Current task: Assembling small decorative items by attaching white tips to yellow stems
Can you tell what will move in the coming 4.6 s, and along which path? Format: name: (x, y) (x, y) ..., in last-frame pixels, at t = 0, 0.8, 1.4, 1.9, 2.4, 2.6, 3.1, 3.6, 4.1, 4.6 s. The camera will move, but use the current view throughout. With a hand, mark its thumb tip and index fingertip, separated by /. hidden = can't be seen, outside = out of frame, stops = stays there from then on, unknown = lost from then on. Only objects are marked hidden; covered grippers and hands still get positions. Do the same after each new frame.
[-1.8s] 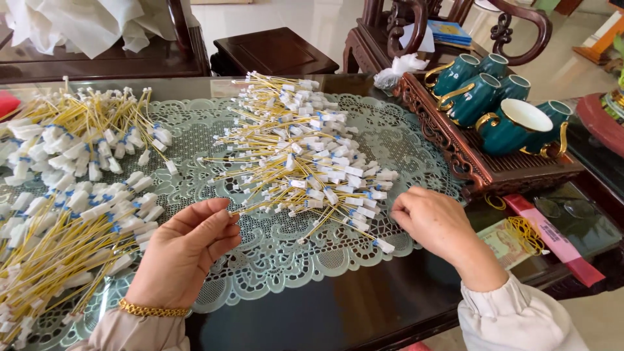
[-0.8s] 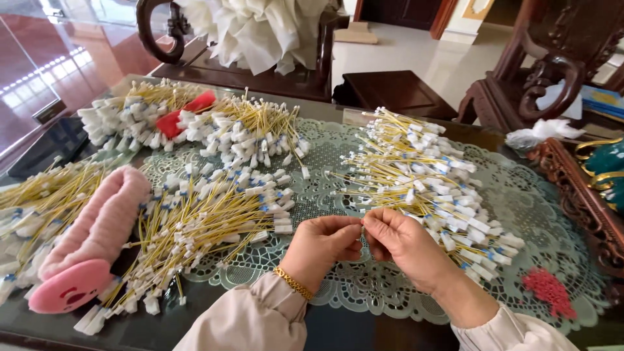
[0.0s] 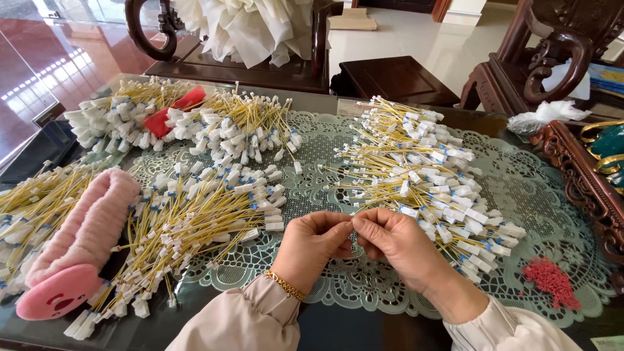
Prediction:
yellow stem with white tips: (353, 220) (442, 265) (446, 264) (448, 266) (353, 227) stops
left hand: (353, 224)/(355, 226) (352, 223)/(355, 226) (351, 221)/(353, 228) (353, 225)/(355, 231) (348, 227)/(353, 228) (350, 223)/(354, 227) (351, 225)/(353, 228) (347, 221)/(343, 211) stops

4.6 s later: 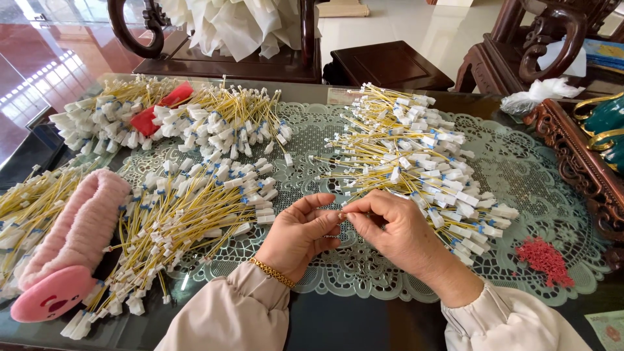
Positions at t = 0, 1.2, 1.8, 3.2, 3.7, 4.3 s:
yellow stem with white tips: hidden hidden (385, 162) (379, 193) (361, 209) (372, 207)
left hand: (337, 213)/(334, 200) (190, 216)/(192, 204) (323, 218)/(329, 205) (335, 212)/(334, 206) (322, 211)/(317, 207) (331, 213)/(333, 206)
right hand: (350, 217)/(343, 213) (421, 156)/(411, 147) (403, 159)/(398, 158) (408, 178)/(412, 172) (526, 279)/(520, 268) (499, 267)/(499, 269)

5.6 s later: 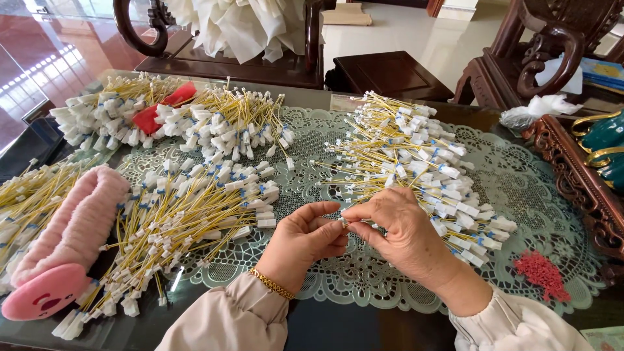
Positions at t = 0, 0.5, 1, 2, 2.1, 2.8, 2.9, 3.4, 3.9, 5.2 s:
right hand: (350, 225)/(346, 216) (346, 228)/(340, 216) (347, 234)/(339, 215) (351, 233)/(349, 229) (351, 234)/(348, 229) (353, 231)/(347, 227) (353, 231)/(347, 226) (351, 231)/(346, 225) (350, 232)/(348, 227) (353, 232)/(347, 232)

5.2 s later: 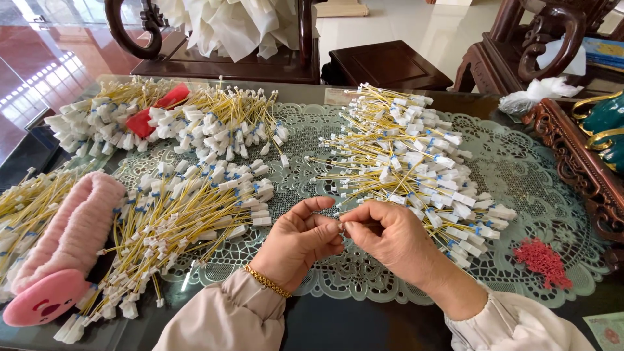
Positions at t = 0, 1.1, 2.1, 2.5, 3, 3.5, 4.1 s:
yellow stem with white tips: hidden (372, 182) (371, 214) (366, 216) (366, 217) (367, 217) (374, 212)
left hand: (333, 227)/(333, 206) (165, 226)/(156, 207) (328, 216)/(331, 213) (328, 222)/(328, 217) (327, 222)/(327, 218) (329, 223)/(330, 219) (331, 224)/(338, 219)
right hand: (348, 226)/(342, 227) (390, 189)/(388, 176) (400, 219)/(401, 202) (562, 281)/(532, 255) (522, 275)/(517, 262) (504, 267)/(503, 265) (436, 231)/(424, 237)

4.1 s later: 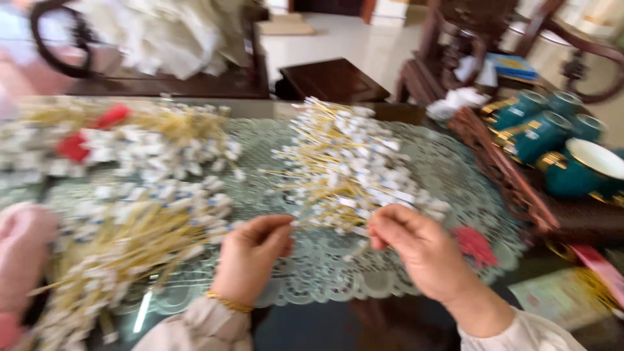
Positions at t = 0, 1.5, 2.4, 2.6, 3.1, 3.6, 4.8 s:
yellow stem with white tips: (327, 214) (373, 240) (376, 246) (376, 246) (377, 246) (376, 246) hidden
left hand: (288, 229)/(294, 224) (293, 224)/(297, 231) (283, 225)/(280, 215) (285, 226)/(282, 216) (286, 227)/(284, 216) (285, 229)/(281, 217) (111, 270)/(113, 253)
right hand: (378, 223)/(370, 230) (298, 226)/(294, 222) (294, 224)/(291, 219) (294, 225)/(291, 220) (292, 229)/(295, 226) (290, 235)/(288, 229) (353, 175)/(358, 168)

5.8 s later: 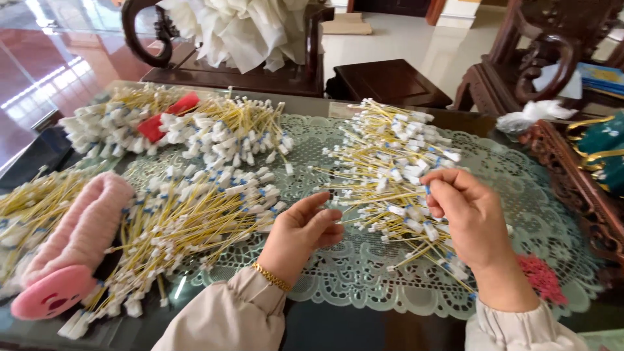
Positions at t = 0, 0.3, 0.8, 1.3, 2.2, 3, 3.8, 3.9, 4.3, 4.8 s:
yellow stem with white tips: (380, 196) (378, 201) (380, 201) (393, 200) (361, 213) (371, 210) (341, 222) stops
tiny red plastic piece: hidden hidden hidden hidden hidden (419, 238) (339, 218) (341, 218) hidden hidden
left hand: (333, 213)/(330, 198) (326, 212)/(328, 200) (326, 215)/(332, 209) (325, 214)/(325, 212) (320, 220)/(323, 219) (330, 223)/(334, 217) (333, 224)/(329, 213) (332, 223)/(328, 212) (337, 229)/(329, 214) (339, 228)/(344, 223)
right hand: (436, 184)/(423, 187) (434, 187)/(420, 189) (434, 181)/(421, 186) (467, 185)/(459, 186) (503, 273)/(502, 268) (429, 250)/(420, 241) (343, 219)/(338, 213) (345, 222)/(337, 206) (342, 229)/(334, 206) (351, 227)/(343, 209)

